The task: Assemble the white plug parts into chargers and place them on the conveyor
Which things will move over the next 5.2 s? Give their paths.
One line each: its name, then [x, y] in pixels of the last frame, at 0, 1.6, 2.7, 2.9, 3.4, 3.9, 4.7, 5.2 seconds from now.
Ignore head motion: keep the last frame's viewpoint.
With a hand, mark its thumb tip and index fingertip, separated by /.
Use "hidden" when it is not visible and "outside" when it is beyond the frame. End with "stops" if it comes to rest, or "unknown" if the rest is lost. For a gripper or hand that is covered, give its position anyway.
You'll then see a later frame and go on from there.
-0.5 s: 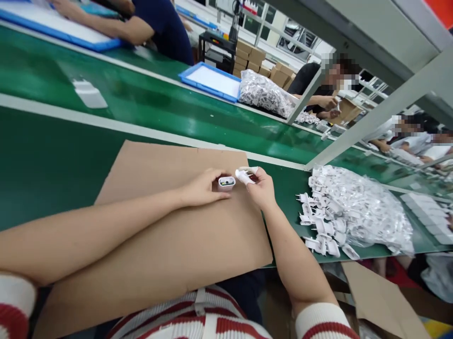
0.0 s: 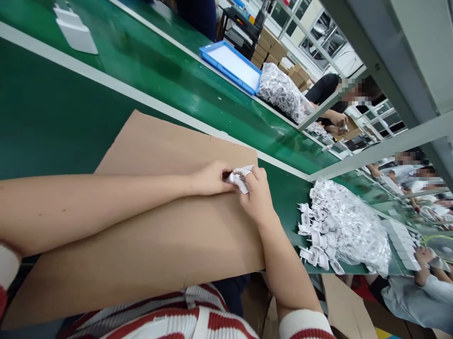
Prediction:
white charger body: [233, 178] [198, 105] stops
white pronged plug cap: hidden hidden hidden hidden [343, 247] [317, 212] [258, 172] [259, 173]
right hand: [241, 180]/[233, 173] [246, 176]/[251, 166] [289, 231]/[309, 233] [282, 224]/[300, 224] [335, 245]/[337, 236] [308, 212]/[305, 201] [258, 177]/[254, 169] [258, 176]/[261, 164]

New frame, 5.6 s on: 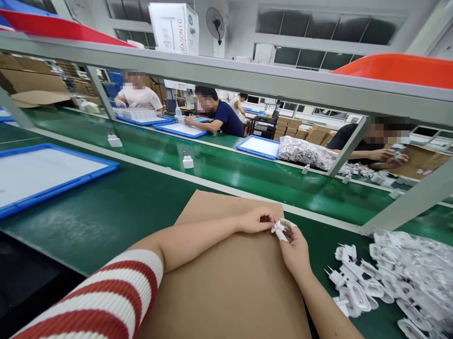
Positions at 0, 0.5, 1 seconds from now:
right hand: [276, 230]/[278, 221] [285, 228]/[284, 220] [280, 232]/[280, 233]

